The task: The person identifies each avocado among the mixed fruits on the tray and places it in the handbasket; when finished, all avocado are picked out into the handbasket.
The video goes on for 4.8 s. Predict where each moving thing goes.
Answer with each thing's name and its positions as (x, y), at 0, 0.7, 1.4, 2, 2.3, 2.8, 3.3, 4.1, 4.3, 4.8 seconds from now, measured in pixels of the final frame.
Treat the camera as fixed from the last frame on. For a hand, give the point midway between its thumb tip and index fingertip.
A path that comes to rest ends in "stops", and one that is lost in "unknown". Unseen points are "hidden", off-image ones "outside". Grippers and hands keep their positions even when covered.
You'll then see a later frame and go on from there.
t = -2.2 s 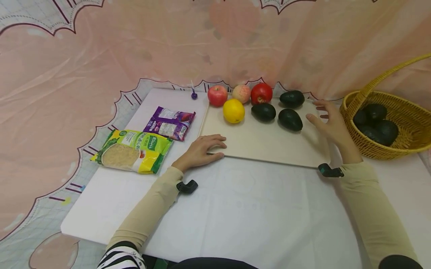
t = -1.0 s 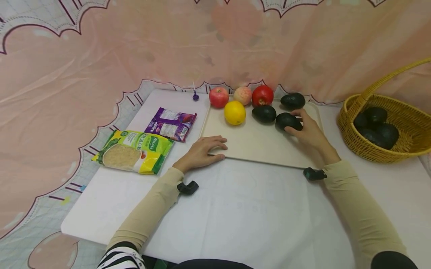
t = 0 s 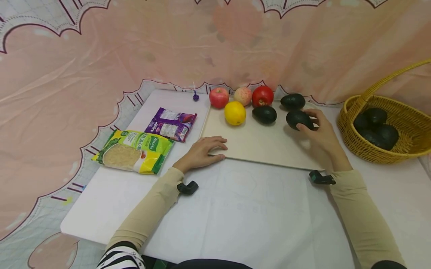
dark green avocado: (300, 120) (323, 110) (360, 104) (393, 106) (407, 112) (414, 127) (409, 133) (398, 138) stops
right hand: (297, 117) (322, 108) (362, 104) (397, 106) (409, 109) (416, 121) (413, 124) (392, 131) stops

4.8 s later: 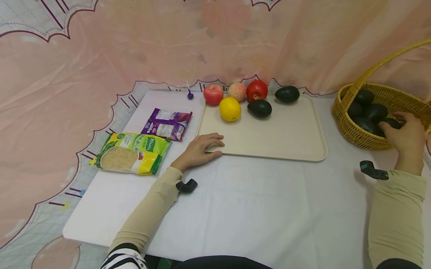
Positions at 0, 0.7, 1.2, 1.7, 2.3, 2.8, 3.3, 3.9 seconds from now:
right hand: (386, 116) (382, 100) (368, 93) (323, 96) (286, 102) (270, 100) (260, 99) (253, 107)

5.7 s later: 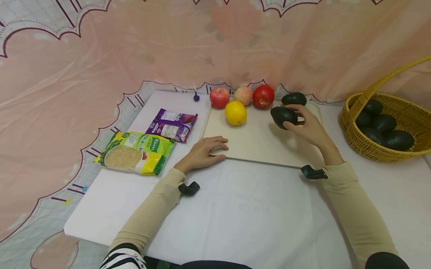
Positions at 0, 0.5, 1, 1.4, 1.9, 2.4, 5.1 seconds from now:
dark green avocado: (284, 117) (304, 111) (334, 103) (362, 99) (392, 98) (414, 102) (410, 124)
right hand: (280, 115) (299, 110) (333, 102) (361, 98) (392, 96) (418, 100) (408, 121)

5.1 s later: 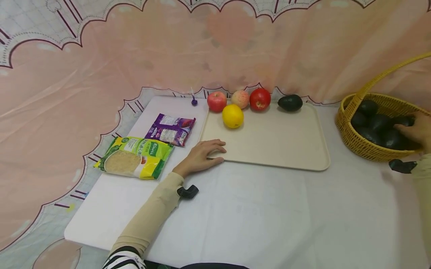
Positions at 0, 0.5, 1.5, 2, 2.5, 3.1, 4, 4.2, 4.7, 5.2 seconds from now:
right hand: (403, 120) (401, 118) (387, 115) (368, 118) (355, 118) (335, 120) (308, 111) (307, 111) (303, 106) (296, 108)

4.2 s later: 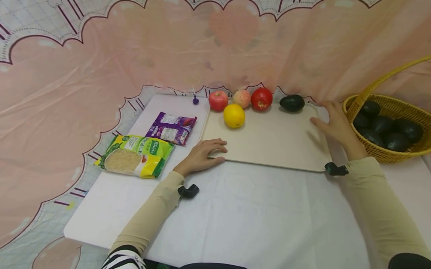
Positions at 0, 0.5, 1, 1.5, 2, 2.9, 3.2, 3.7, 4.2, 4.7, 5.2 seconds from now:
dark green avocado: (292, 103) (292, 103) (292, 103) (292, 103) (291, 103) (292, 104) (294, 102) (299, 101) (300, 103) (310, 104) (320, 108)
right hand: (309, 111) (305, 106) (298, 108) (295, 105) (287, 100) (289, 101) (290, 100) (295, 98) (295, 100) (305, 99) (313, 102)

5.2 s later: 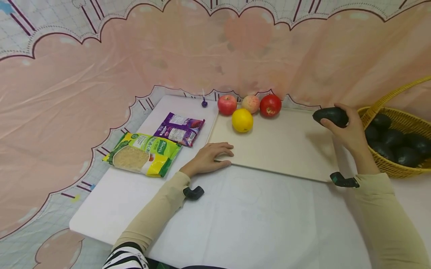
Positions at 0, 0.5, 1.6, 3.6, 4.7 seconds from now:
dark green avocado: (331, 117) (337, 121) (380, 134) (392, 141) (386, 140)
right hand: (324, 111) (333, 118) (378, 130) (391, 135) (390, 136)

